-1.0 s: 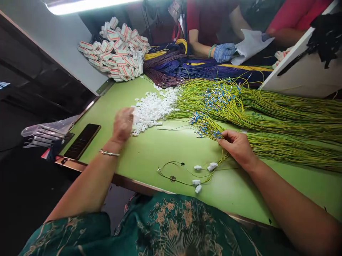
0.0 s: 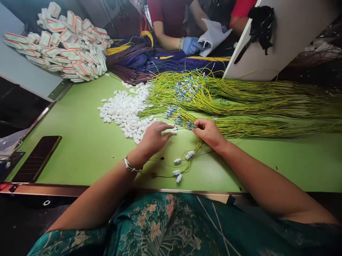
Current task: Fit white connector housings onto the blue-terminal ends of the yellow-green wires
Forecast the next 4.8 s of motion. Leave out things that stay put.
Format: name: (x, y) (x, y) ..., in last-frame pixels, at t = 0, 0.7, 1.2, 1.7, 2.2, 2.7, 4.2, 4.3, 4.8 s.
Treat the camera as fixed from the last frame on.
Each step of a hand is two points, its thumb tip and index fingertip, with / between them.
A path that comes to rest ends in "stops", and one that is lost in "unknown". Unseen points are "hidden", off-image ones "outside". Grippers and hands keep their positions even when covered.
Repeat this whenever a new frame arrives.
white connector housing: (174, 129) (181, 128) (182, 130) (182, 131) (193, 149) (188, 148) stops
white connector housing: hidden hidden hidden hidden hidden hidden (187, 131) (185, 131) (195, 148)
left hand: (172, 133)/(174, 130) (185, 126)/(184, 128) (185, 126)/(183, 132) (189, 131)/(186, 134) (189, 148)/(191, 149) (163, 143)/(166, 144) (188, 133)/(184, 136) (188, 133)/(183, 135) (190, 150)/(196, 155)
right hand: (192, 130)/(195, 130) (195, 131)/(196, 131) (195, 132)/(196, 132) (193, 135)/(195, 134) (189, 131)/(188, 127) (190, 132)/(188, 133) (192, 133)/(193, 134) (193, 134)/(192, 134) (190, 127)/(190, 130)

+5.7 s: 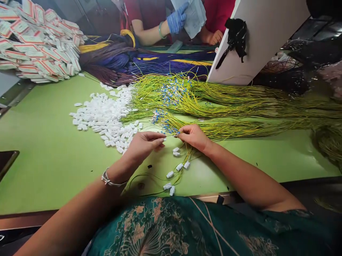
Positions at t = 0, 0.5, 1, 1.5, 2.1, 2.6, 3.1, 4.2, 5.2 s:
white connector housing: hidden (170, 137) (168, 136) (172, 137) (172, 137) (176, 137) (175, 139) (174, 148) (174, 148)
left hand: (167, 140)/(166, 137) (174, 137)/(172, 137) (170, 137)/(167, 132) (173, 139)/(167, 140) (173, 138)/(169, 134) (176, 139)/(172, 140) (174, 140)/(173, 141) (162, 137)/(161, 134) (167, 141)/(162, 139)

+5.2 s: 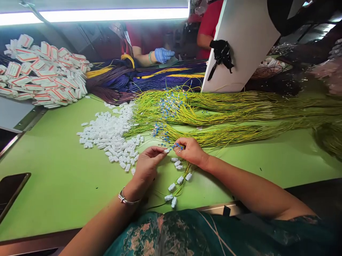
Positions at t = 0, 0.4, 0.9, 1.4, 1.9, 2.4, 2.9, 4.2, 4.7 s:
white connector housing: (167, 151) (167, 150) (167, 150) (171, 152) (168, 151) (168, 150) (170, 155) (174, 161) (174, 161)
left hand: (167, 153)/(163, 152) (167, 152)/(163, 153) (167, 152)/(163, 153) (171, 154)/(166, 154) (169, 152)/(165, 153) (168, 152)/(163, 154) (171, 159)/(170, 159) (167, 152)/(164, 149) (163, 152)/(165, 152)

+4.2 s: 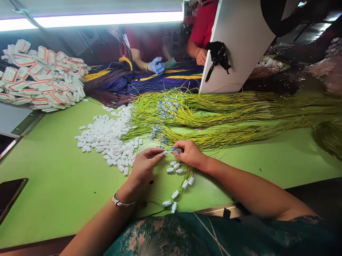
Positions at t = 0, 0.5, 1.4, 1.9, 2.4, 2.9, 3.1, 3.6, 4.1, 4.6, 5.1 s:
white connector housing: hidden hidden hidden hidden hidden hidden (154, 152) (163, 154) (167, 156) (168, 155) (176, 168)
left hand: (166, 155)/(163, 151) (162, 155)/(164, 155) (167, 158)/(167, 159) (152, 164)/(157, 163) (139, 164)/(144, 162) (142, 156)/(143, 152) (155, 153)/(153, 149) (165, 156)/(162, 150) (168, 157)/(165, 154) (169, 156)/(166, 155) (176, 171)/(177, 170)

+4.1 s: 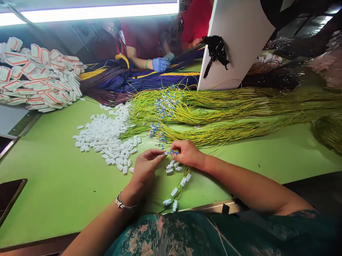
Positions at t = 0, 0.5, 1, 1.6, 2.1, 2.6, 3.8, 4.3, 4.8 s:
white connector housing: (166, 154) (167, 153) (174, 166) hidden hidden hidden hidden hidden hidden
white connector housing: hidden hidden hidden (139, 169) (161, 151) (163, 153) hidden hidden hidden
white connector housing: hidden hidden hidden hidden hidden hidden hidden (143, 151) (163, 151)
left hand: (167, 155)/(164, 152) (167, 154)/(164, 153) (175, 168)/(176, 168) (136, 171)/(141, 168) (162, 152)/(162, 149) (164, 154)/(164, 151) (134, 151)/(137, 151) (142, 153)/(145, 151) (164, 154)/(162, 148)

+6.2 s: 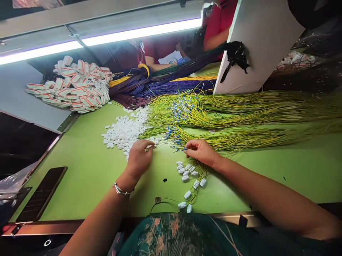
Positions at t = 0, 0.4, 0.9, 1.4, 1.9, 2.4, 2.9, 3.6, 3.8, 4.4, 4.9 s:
white connector housing: hidden hidden (176, 151) (180, 156) (182, 170) hidden hidden hidden hidden hidden hidden
white connector housing: hidden hidden hidden hidden hidden hidden (168, 142) (178, 153) stops
left hand: (155, 149)/(159, 149) (151, 146)/(155, 142) (176, 151)/(174, 149) (180, 151)/(178, 157) (180, 161)/(178, 165) (162, 141)/(163, 140) (168, 145)/(167, 140) (179, 150)/(176, 152) (177, 149)/(175, 152) (178, 150)/(176, 155) (179, 150)/(176, 155)
right hand: (184, 152)/(185, 152) (186, 153)/(186, 154) (188, 155)/(188, 154) (188, 157)/(186, 157) (185, 151)/(185, 151) (186, 153)/(188, 153) (185, 152)/(185, 153) (187, 156)/(185, 157) stops

